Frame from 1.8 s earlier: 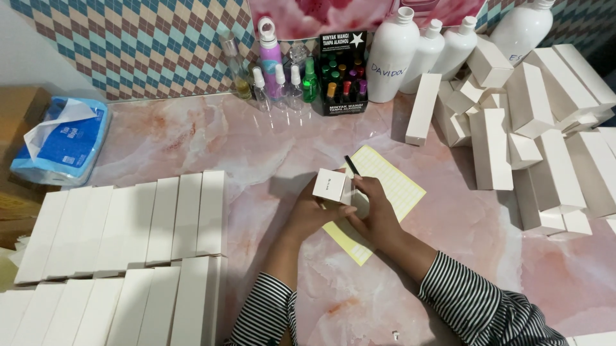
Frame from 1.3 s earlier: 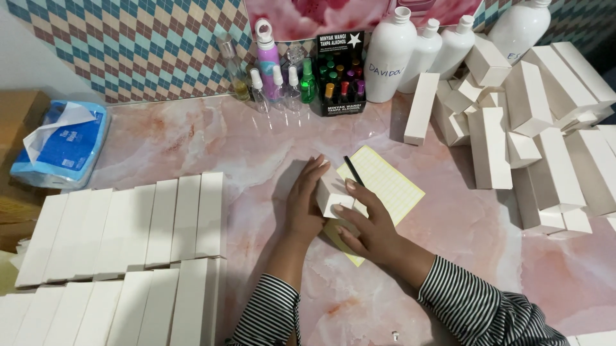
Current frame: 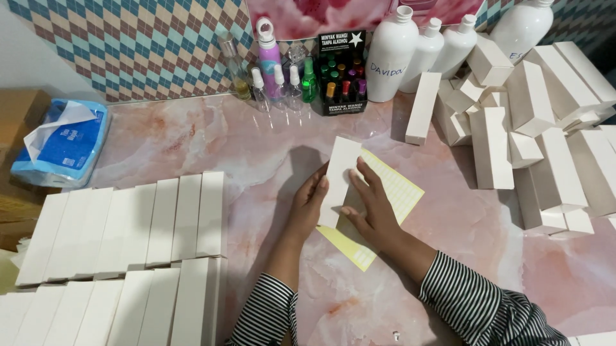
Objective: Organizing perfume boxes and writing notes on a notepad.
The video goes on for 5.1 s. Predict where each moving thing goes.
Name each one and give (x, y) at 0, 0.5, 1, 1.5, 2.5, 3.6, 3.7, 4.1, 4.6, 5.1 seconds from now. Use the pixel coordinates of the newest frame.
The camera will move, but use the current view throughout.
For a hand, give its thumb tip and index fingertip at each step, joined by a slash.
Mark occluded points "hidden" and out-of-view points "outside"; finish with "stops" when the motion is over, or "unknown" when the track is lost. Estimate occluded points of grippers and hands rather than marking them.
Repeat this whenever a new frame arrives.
long white perfume box: (340, 181) (338, 183) (361, 191) (360, 188) (337, 173) (315, 169) (313, 166) (341, 195) (359, 193) (362, 191)
left hand: (328, 177)/(334, 160) (319, 171)/(334, 183) (341, 187)/(343, 177) (336, 190)/(335, 168) (345, 197)/(325, 173) (306, 170)/(293, 148) (318, 175)/(301, 151) (344, 186)/(353, 187) (344, 192)/(348, 185) (335, 190)/(333, 168)
right hand: (343, 207)/(349, 171) (330, 225)/(324, 202) (363, 210)/(400, 182) (335, 211)/(355, 179) (350, 209)/(349, 178) (327, 239)/(314, 207) (326, 246)/(315, 209) (348, 204)/(364, 164) (378, 181)/(398, 166) (356, 202)/(405, 159)

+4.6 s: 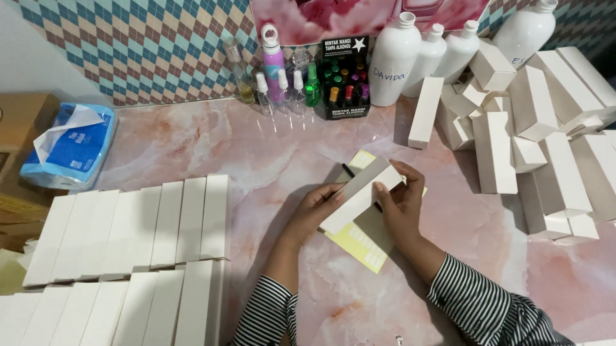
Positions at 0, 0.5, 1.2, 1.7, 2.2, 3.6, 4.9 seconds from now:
long white perfume box: (361, 197) (364, 195) (328, 191) (326, 187) (348, 213) (336, 184) (346, 243)
left hand: (346, 196)/(350, 189) (338, 194)/(335, 172) (350, 216)/(345, 189) (308, 173)/(331, 175) (343, 200)/(345, 207) (299, 178)/(322, 156) (335, 263)/(325, 243)
right hand: (380, 185)/(400, 170) (359, 206)/(407, 164) (341, 214)/(346, 177) (326, 253)/(315, 213) (354, 210)/(381, 173) (354, 205)/(353, 179) (379, 224)/(389, 217)

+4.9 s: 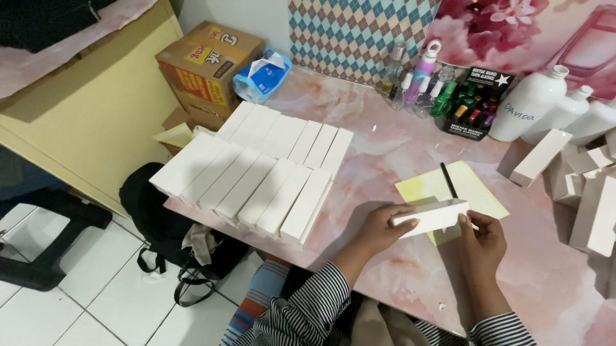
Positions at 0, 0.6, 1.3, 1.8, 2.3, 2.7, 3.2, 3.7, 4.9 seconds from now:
long white perfume box: (430, 217) (388, 261) (295, 118) (247, 86) (241, 107) (238, 114) (232, 123) stops
left hand: (418, 223)/(414, 208) (370, 285)/(380, 245) (284, 155)/(277, 96) (245, 112)/(242, 78) (234, 126)/(238, 100) (234, 131)/(238, 105) (262, 133)/(284, 100) (384, 258)/(412, 250) (570, 280)/(599, 265)
right hand: (464, 217)/(475, 216) (414, 245)/(427, 231) (297, 152)/(303, 116) (242, 73)/(247, 81) (233, 92)/(237, 108) (233, 103)/(238, 119) (249, 104)/(240, 108) (346, 213)/(345, 204) (563, 277)/(559, 271)

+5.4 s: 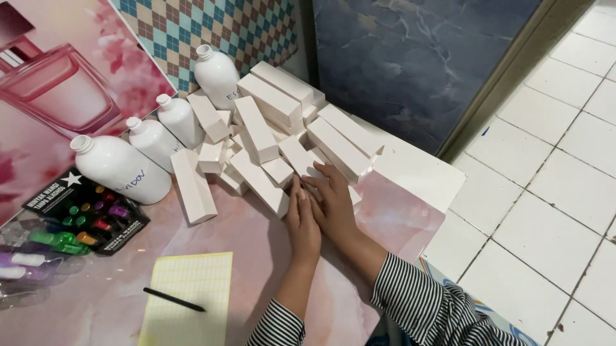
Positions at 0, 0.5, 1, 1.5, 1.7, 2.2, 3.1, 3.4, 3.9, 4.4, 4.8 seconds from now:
long white perfume box: (303, 162) (303, 152) (211, 273) (115, 345) (137, 343) (142, 342) outside outside outside (172, 343) (171, 299)
left hand: (301, 192)/(292, 176) (319, 203)/(302, 178) (220, 282)/(164, 284) outside outside outside outside outside outside/(84, 342) outside/(155, 319) outside/(122, 324)
right hand: (308, 192)/(306, 178) (315, 199)/(313, 181) (248, 318)/(229, 316) outside outside outside outside/(139, 319) outside/(131, 340) outside (156, 329)/(150, 288) (175, 280)/(186, 265)

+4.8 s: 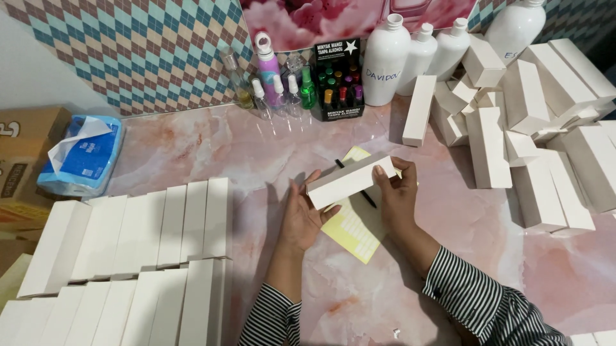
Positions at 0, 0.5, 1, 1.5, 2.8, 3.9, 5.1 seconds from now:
long white perfume box: (351, 181) (350, 183) (363, 196) (327, 198) (337, 210) (344, 220) (340, 214)
left hand: (291, 179)/(318, 171) (314, 184)/(313, 169) (330, 190)/(339, 175) (320, 187)/(326, 178) (322, 188)/(336, 177) (343, 204)/(347, 191) (335, 186)/(336, 174)
right hand: (379, 169)/(391, 164) (349, 193)/(382, 166) (336, 217)/(353, 178) (329, 210)/(332, 174) (340, 211)/(335, 181) (353, 209)/(363, 163) (347, 221)/(351, 169)

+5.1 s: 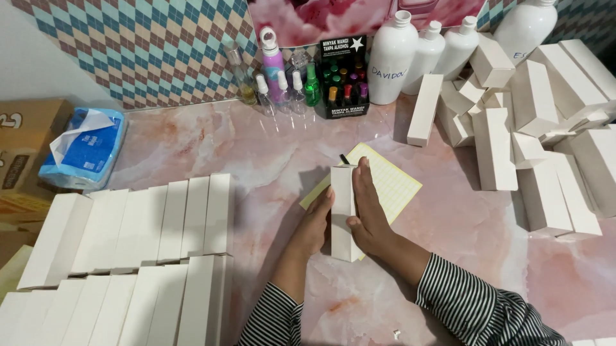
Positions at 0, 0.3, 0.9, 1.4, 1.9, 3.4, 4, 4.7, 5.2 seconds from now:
long white perfume box: (344, 212) (325, 203) (327, 208) (331, 210) (332, 210) (319, 203) (331, 176) (350, 206) (345, 230)
left hand: (339, 185)/(340, 173) (310, 183)/(328, 176) (329, 186)/(308, 165) (341, 194)/(314, 166) (341, 194)/(315, 165) (307, 180)/(296, 167) (322, 182)/(312, 163) (340, 197)/(345, 192) (341, 194)/(325, 165)
right hand: (351, 220)/(356, 168) (321, 252)/(317, 195) (336, 215)/(333, 185) (340, 206)/(343, 190) (339, 205)/(343, 189) (330, 212)/(335, 192) (336, 203)/(350, 179) (359, 195)/(384, 161) (348, 194)/(343, 179)

